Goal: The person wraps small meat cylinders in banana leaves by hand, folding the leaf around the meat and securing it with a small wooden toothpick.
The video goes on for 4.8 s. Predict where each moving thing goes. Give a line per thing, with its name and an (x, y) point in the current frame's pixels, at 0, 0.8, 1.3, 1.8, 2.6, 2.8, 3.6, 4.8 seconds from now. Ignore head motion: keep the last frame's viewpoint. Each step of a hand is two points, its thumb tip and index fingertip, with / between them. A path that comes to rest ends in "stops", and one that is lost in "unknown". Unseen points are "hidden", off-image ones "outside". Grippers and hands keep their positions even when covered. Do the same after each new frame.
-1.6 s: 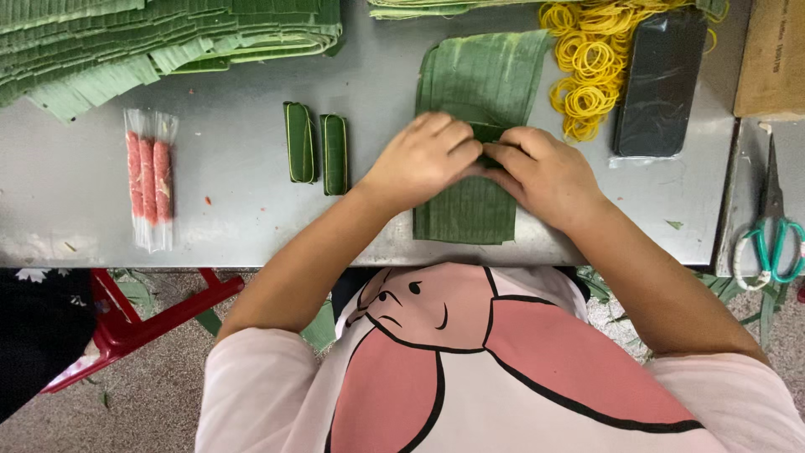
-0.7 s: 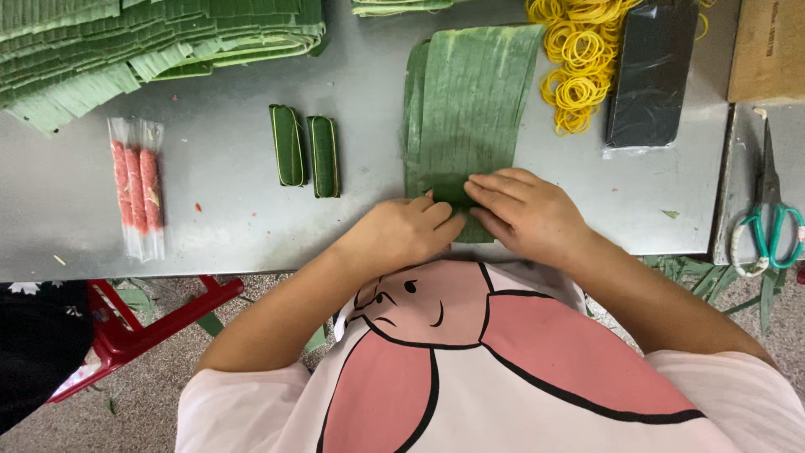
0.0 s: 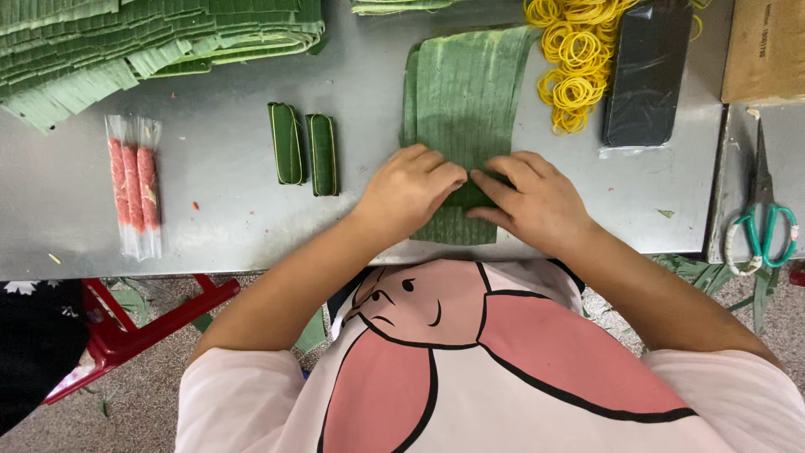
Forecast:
banana leaf parcel with yellowish streak: (468, 191) (474, 162) (472, 156) (456, 109) (451, 105) (463, 143) (455, 171) (502, 210)
left hand: (457, 186)/(460, 175) (464, 181)/(461, 160) (458, 173)/(462, 155) (451, 114)/(451, 85) (455, 114)/(442, 69) (476, 160)/(474, 126) (476, 225)/(449, 138) (485, 227)/(509, 167)
right hand: (476, 215)/(475, 175) (492, 168)/(493, 150) (600, 90)/(612, 85) (473, 148)/(458, 117) (478, 109)/(471, 64) (491, 129)/(474, 95) (470, 237)/(466, 156) (523, 179)/(512, 169)

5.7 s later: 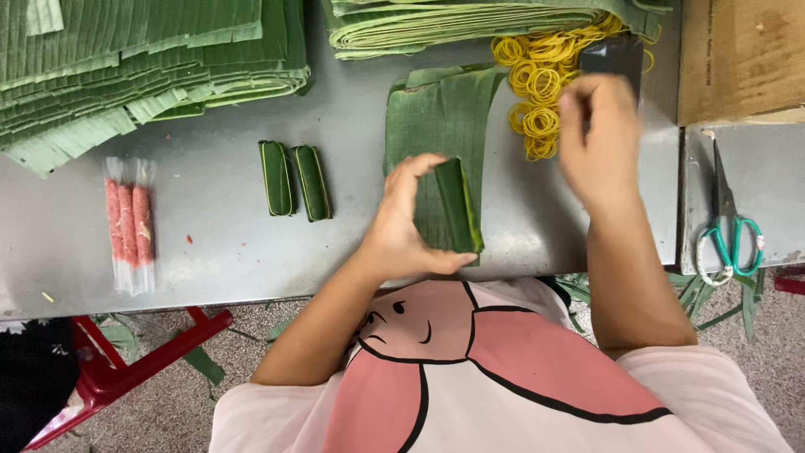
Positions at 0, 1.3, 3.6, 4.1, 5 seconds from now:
banana leaf parcel with yellowish streak: (459, 206) (442, 208) (279, 161) (278, 171) (278, 171)
banana leaf wrapping sheet: hidden hidden hidden (454, 63) (442, 79)
left hand: (468, 255)/(441, 159) (432, 259)/(443, 151) (337, 173)/(285, 122) (361, 73)/(377, 60) (300, 97)/(329, 66)
right hand: (567, 105)/(571, 100) (454, 265)/(456, 262) unknown

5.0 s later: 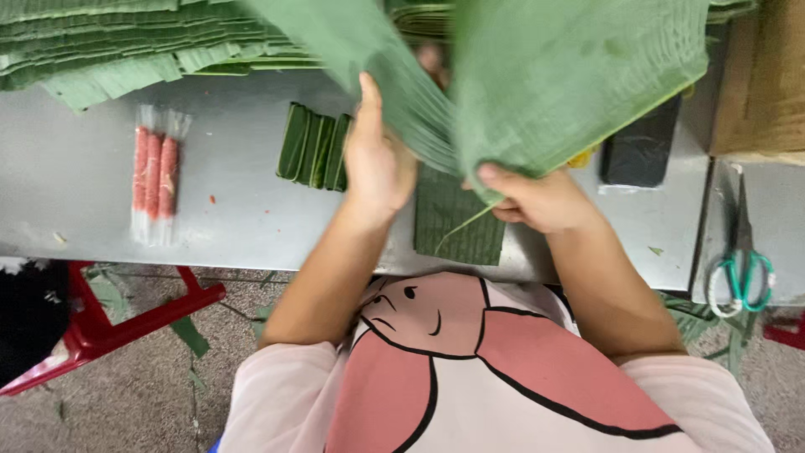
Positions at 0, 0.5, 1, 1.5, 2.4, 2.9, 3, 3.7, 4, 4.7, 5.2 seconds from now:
banana leaf wrapping sheet: (503, 82) (443, 108) (398, 53) (367, 73) (377, 70) (448, 125) (429, 114) (514, 131) (536, 152) (522, 135) (522, 135)
left hand: (364, 76)/(395, 52) (384, 81)/(390, 68) (439, 125)/(445, 94) (381, 91)/(357, 88) (394, 94)/(412, 74) (488, 147)/(510, 145) (439, 119)/(470, 114) (491, 179)/(456, 97) (520, 251)/(532, 232) (520, 244)/(517, 220) (513, 236)/(497, 220)
right hand: (493, 171)/(489, 167) (579, 128)/(566, 172) (509, 193)/(497, 187) (625, 153)/(595, 204) (685, 191)/(657, 175) (569, 250)/(557, 267) (595, 267)/(592, 292) (568, 225)/(554, 195) (558, 176)/(559, 149) (519, 213)/(511, 193) (535, 221)/(541, 212)

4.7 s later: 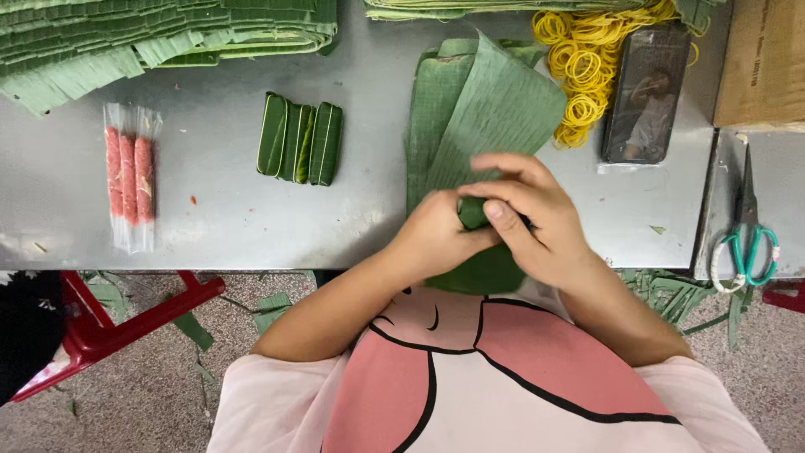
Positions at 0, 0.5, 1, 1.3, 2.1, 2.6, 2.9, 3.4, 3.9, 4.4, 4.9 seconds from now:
banana leaf wrapping sheet: (493, 126) (493, 126) (474, 125) (463, 130) stops
pink meat stick in plastic: (113, 172) (113, 172) (113, 172) (113, 172) (257, 139) (404, 184) (397, 188) (110, 165) (107, 178) stops
pink meat stick: (128, 179) (128, 179) (128, 179) (128, 179) (219, 105) (211, 117) (211, 117) (211, 117) (209, 140) hidden hidden
clear plastic wrapper: hidden hidden hidden hidden (274, 102) (454, 203) (444, 173) (466, 177) (464, 186) (468, 171) (286, 292)
left hand: (506, 237)/(502, 212) (499, 228)/(482, 213) (428, 168)/(418, 108) (230, 143)/(213, 120) (277, 140)/(275, 146) (420, 179)/(428, 175) (410, 165)/(418, 161) (120, 145)/(80, 132) (198, 127)/(191, 108) (235, 148)/(222, 107) (278, 300)/(274, 292)
right hand: (499, 206)/(491, 185) (521, 212)/(526, 202) (468, 186)/(447, 169) (452, 200)/(432, 180) (437, 208)/(434, 179) (473, 229)/(478, 145) (467, 205)/(458, 190) (480, 177)/(484, 173) (471, 189)/(473, 184) (467, 192)/(462, 186) (438, 215)/(427, 194)

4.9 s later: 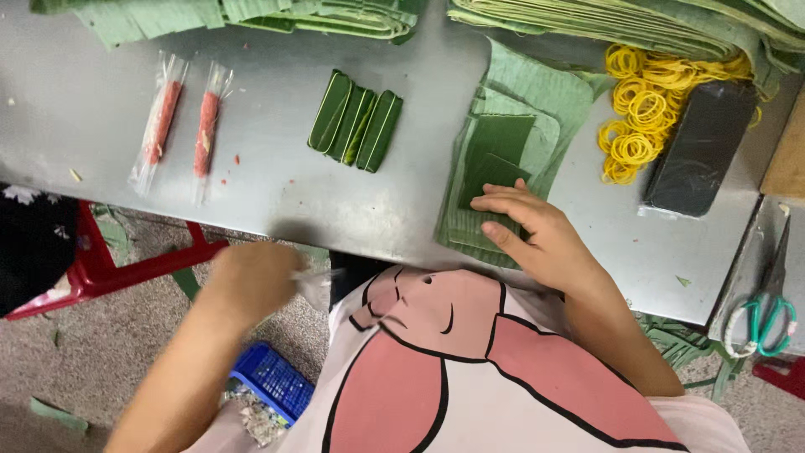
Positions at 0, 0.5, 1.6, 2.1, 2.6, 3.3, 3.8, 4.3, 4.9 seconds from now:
banana leaf wrapping sheet: (513, 151) (513, 151) (520, 151) (512, 152) (512, 157) (509, 194) (520, 168) (517, 133) (563, 138)
pink meat stick in plastic: (206, 133) (224, 113) (503, 190) hidden hidden hidden hidden hidden hidden
left hand: (302, 281)/(298, 273) (229, 109)/(210, 80) (487, 205)/(495, 180) (497, 172)/(500, 150) (474, 256)/(485, 232) (505, 221)/(513, 197) (512, 186)/(523, 165) (509, 147)/(517, 120) (571, 158)/(581, 113)
right hand: (485, 228)/(476, 205) (485, 231)/(476, 208) (514, 209)/(518, 187) (519, 178)/(523, 153) (515, 189)/(520, 161) (518, 223)/(528, 193) (526, 189)/(535, 157) (534, 158)/(539, 126) (594, 161)/(606, 106)

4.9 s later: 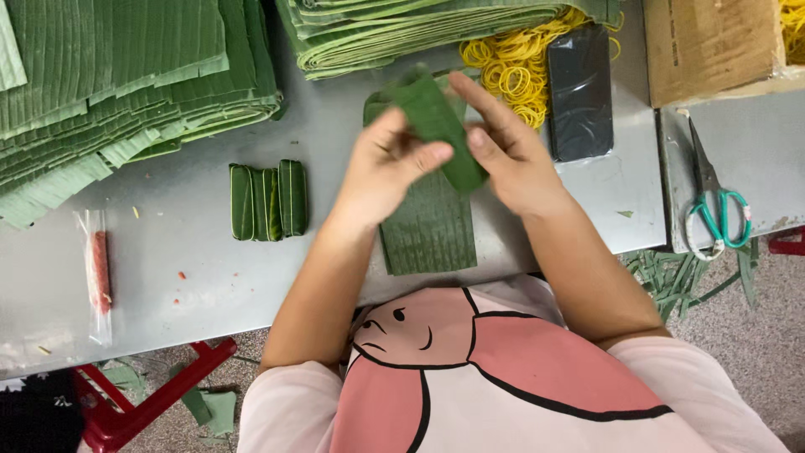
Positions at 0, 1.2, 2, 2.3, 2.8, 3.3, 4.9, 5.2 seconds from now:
banana leaf wrapping sheet: (439, 130) (492, 203) (496, 198) (502, 199) (478, 165) (451, 160) (494, 187) (471, 237)
yellow rubber band: hidden hidden hidden hidden hidden (482, 173) (521, 206) (454, 235)
left hand: (442, 149)/(436, 105) (472, 199)/(492, 160) (472, 231)/(506, 157) (481, 241)/(504, 147) (488, 212)/(446, 118) (462, 219)/(459, 121) (512, 246)/(489, 126) (466, 304)/(480, 174)
right hand: (461, 143)/(452, 91) (472, 211)/(468, 189) (522, 163)/(504, 159) (515, 156)/(502, 151) (542, 69)/(543, 64) (490, 157)/(490, 156) (522, 191)/(480, 156) (514, 172)/(477, 174)

